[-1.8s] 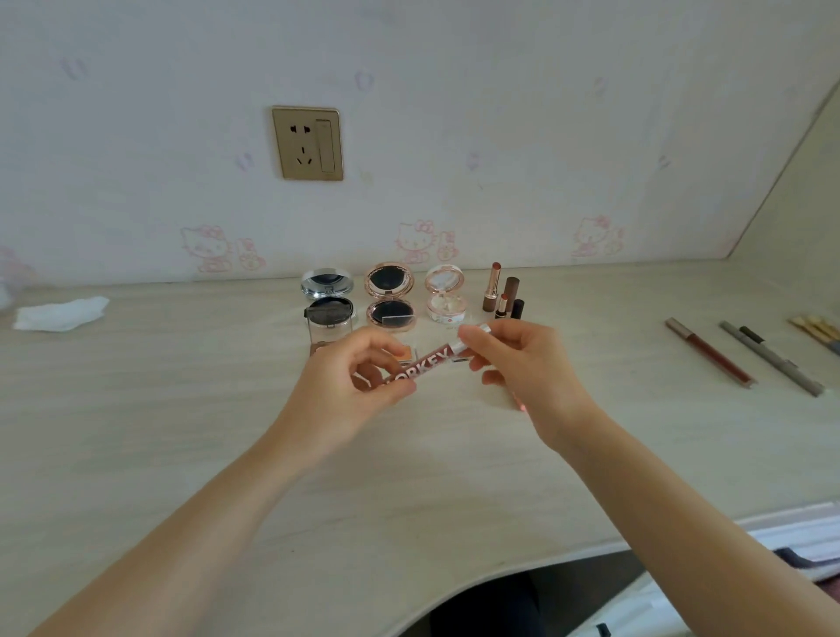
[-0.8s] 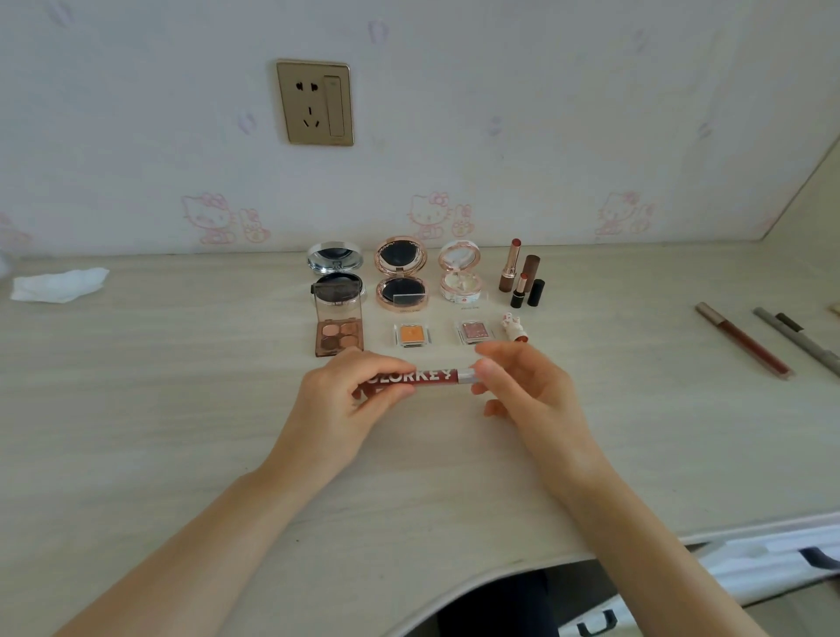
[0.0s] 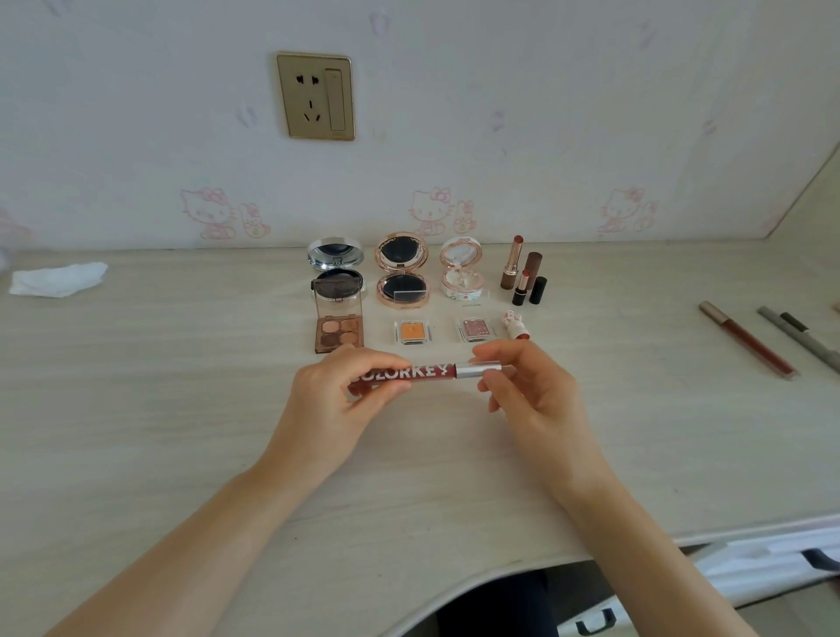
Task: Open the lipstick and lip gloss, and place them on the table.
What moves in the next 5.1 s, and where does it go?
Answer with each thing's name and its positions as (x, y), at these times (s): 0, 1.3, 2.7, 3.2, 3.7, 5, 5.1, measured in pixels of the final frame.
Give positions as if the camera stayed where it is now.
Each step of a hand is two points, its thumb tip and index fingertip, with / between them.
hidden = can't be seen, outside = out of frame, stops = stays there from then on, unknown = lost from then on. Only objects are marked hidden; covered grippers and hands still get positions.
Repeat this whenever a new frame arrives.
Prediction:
red Colorkey lip gloss with silver cap: (425, 372) (429, 373) (451, 362) (564, 368) (588, 361) (541, 348) (543, 348)
left hand: (408, 385)/(410, 362) (407, 383)/(414, 360) (406, 386)/(426, 351) (583, 433)/(587, 385) (625, 430)/(613, 383) (595, 417)/(585, 407) (596, 420)/(586, 406)
right hand: (490, 375)/(475, 356) (485, 361)/(472, 367) (535, 346)/(533, 324) (600, 308)/(581, 296) (588, 305)/(573, 297) (524, 309)/(531, 316) (536, 308)/(536, 315)

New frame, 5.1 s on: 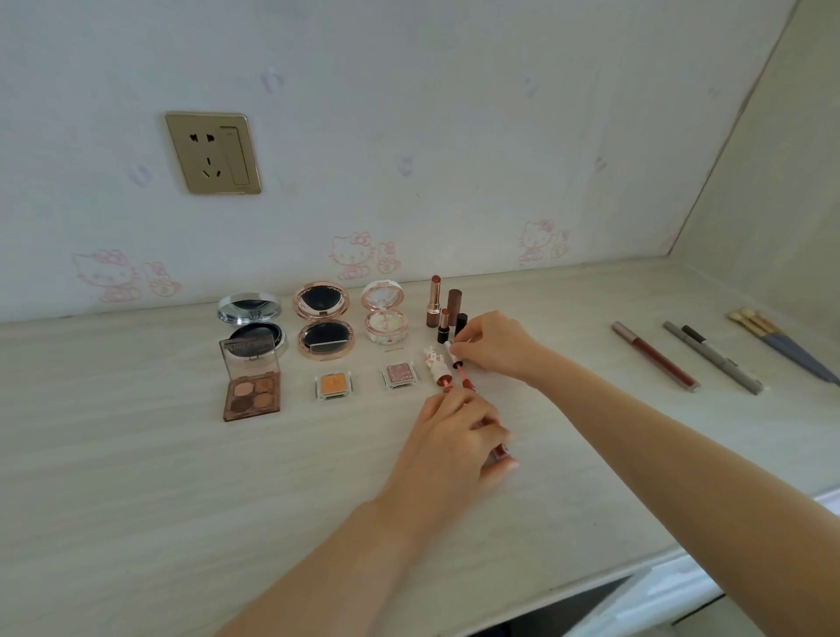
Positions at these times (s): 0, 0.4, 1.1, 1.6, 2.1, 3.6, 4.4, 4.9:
brown Colorkey lip gloss with rose-gold cap: (655, 355) (655, 355) (655, 355) (650, 355) (622, 340) (341, 393) (345, 429) (335, 432)
left hand: (515, 460)/(508, 445) (531, 464)/(520, 442) (616, 355)/(611, 334) (623, 335)/(613, 319) (580, 313)/(561, 292) (334, 404)/(344, 383) (328, 447)/(325, 422) (323, 447)/(322, 421)
right hand: (458, 346)/(460, 352) (540, 366)/(528, 360) (692, 373)/(689, 358) (683, 368)/(677, 373) (653, 362)/(645, 357) (375, 419)/(368, 406) (395, 410)/(383, 414) (396, 411)/(388, 422)

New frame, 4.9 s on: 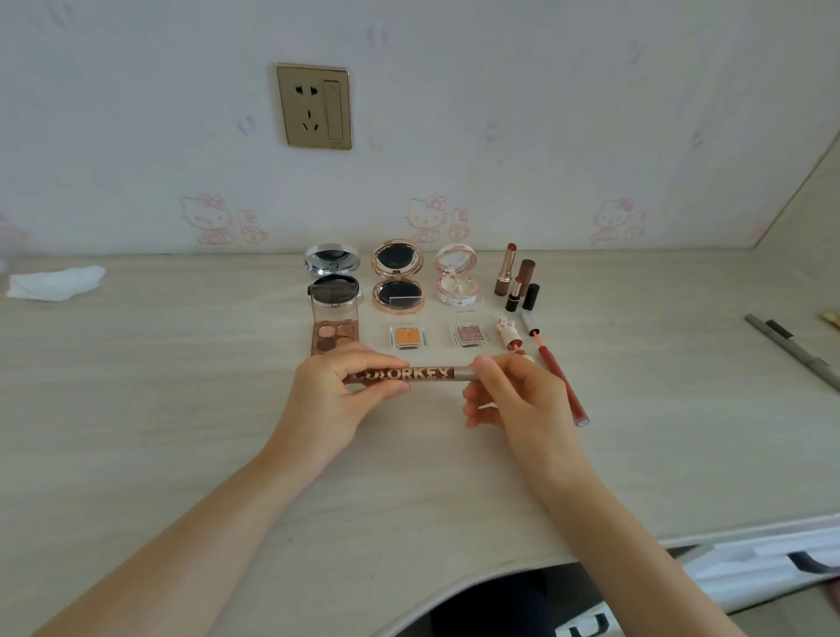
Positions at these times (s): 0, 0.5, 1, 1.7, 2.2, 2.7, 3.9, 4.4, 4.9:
brown Colorkey lip gloss with rose-gold cap: (420, 374) (420, 376) (421, 373) (418, 376) (418, 372) (421, 369) (606, 366) (595, 368) (566, 359)
left hand: (410, 385)/(410, 362) (408, 387)/(410, 363) (407, 381)/(411, 362) (411, 384)/(419, 369) (407, 379)/(417, 363) (408, 378)/(416, 360) (640, 452)/(630, 391) (637, 439)/(625, 403) (618, 423)/(602, 405)
right hand: (478, 361)/(468, 372) (475, 368)/(467, 369) (479, 365)/(471, 365) (469, 377)/(465, 366) (474, 380)/(467, 357) (485, 366)/(476, 348) (616, 295)/(604, 289) (582, 305)/(572, 305) (546, 307)/(545, 305)

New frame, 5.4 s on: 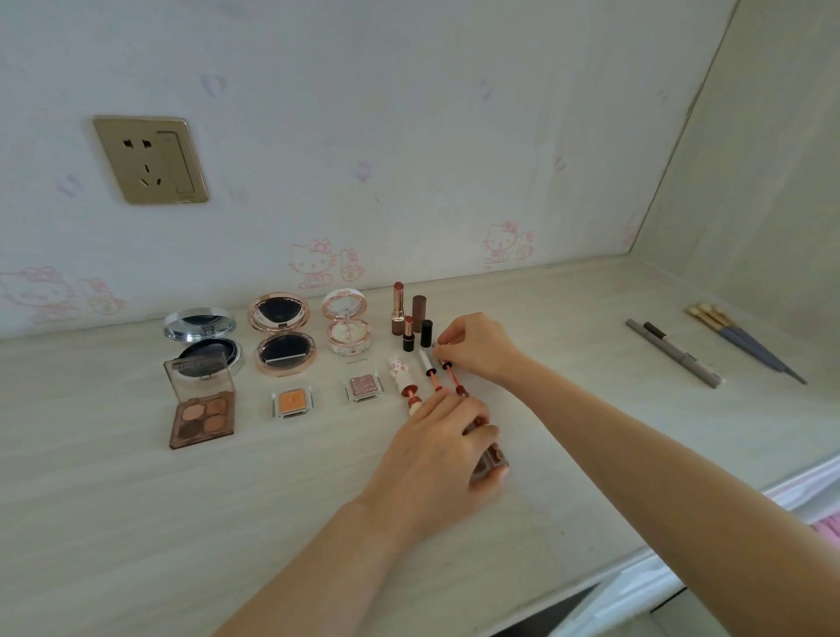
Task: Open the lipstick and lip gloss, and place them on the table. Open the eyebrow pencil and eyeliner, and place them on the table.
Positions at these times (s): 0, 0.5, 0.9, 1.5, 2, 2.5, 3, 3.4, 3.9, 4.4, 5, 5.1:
white eyeliner pen: (671, 344) (671, 344) (671, 344) (671, 344) (671, 344) (680, 351) (679, 354) (695, 346) (677, 322) (553, 342) (364, 387) (325, 405)
dark gray eyeliner cap: (654, 330) (654, 330) (654, 330) (654, 330) (654, 330) (664, 338) (664, 345) (670, 330) (644, 294) (512, 294) (343, 309) (330, 325)
left hand: (508, 461)/(496, 439) (511, 466)/(499, 427) (517, 461)/(512, 432) (619, 404)/(624, 387) (655, 325)/(644, 311) (668, 329)/(651, 327) (668, 331)/(652, 336) (671, 326)/(661, 325) (649, 295)/(635, 292) (517, 297)/(518, 296) (363, 356)/(375, 350) (340, 369)/(350, 361)
right hand: (435, 346)/(438, 345) (444, 342)/(447, 338) (521, 368)/(513, 358) (692, 399)/(679, 382) (703, 352)/(706, 353) (711, 360)/(709, 361) (692, 355)/(700, 359) (703, 350)/(702, 341) (681, 333)/(694, 332) (579, 386)/(581, 375) (400, 435)/(389, 434) (393, 426)/(378, 422)

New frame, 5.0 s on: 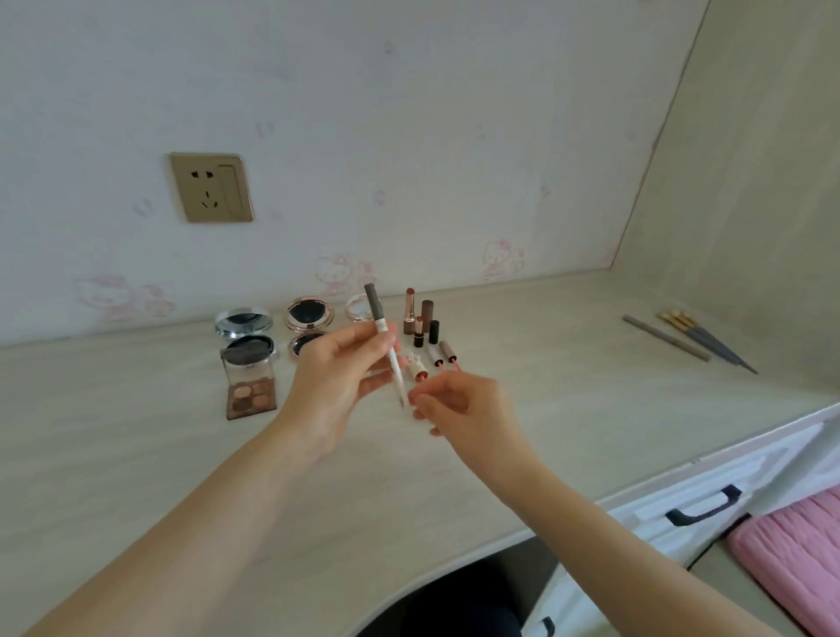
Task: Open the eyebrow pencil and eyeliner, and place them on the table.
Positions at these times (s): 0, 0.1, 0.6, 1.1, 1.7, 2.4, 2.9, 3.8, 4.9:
white eyeliner pen: (392, 359) (364, 369) (347, 430) (348, 446) (344, 446) (334, 428) (394, 403) (530, 416) (474, 378)
dark gray eyeliner cap: (374, 301) (365, 312) (383, 424) (379, 443) (376, 442) (408, 421) (480, 390) (536, 391) (486, 375)
left hand: (392, 334)/(400, 331) (375, 343)/(383, 337) (360, 428)/(371, 412) (367, 440)/(351, 450) (379, 444)/(340, 458) (323, 427)/(336, 425) (375, 416)/(398, 427) (562, 425)/(531, 388) (499, 391)/(486, 388)
right hand: (419, 398)/(411, 396) (414, 391)/(403, 387) (391, 413)/(388, 419) (385, 438)/(379, 426) (396, 435)/(387, 427) (414, 422)/(409, 407) (481, 403)/(471, 381) (540, 395)/(535, 395) (488, 380)/(483, 364)

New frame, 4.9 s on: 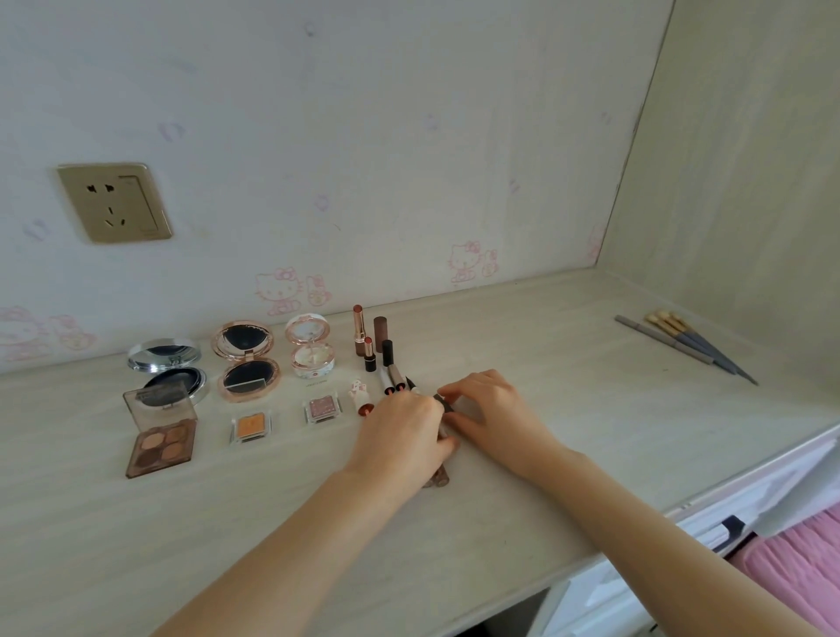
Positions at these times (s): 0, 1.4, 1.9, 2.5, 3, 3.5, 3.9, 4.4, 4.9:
slim gray eyebrow pencil: (664, 339) (664, 339) (671, 341) (638, 357) (587, 373) (431, 396) (299, 411) (242, 441) (247, 504)
left hand: (454, 426)/(441, 421) (619, 355)/(617, 340) (639, 334)/(644, 310) (593, 338)/(591, 341) (544, 364)/(553, 358) (384, 353)/(400, 357) (290, 389)/(310, 378) (261, 441)/(272, 433) (278, 498)/(277, 500)
right hand: (445, 411)/(440, 391) (690, 358)/(683, 340) (688, 349)/(679, 342) (676, 359)/(671, 362) (633, 385)/(621, 378) (474, 446)/(463, 432) (323, 485)/(319, 472) (305, 441)/(299, 413) (314, 488)/(314, 470)

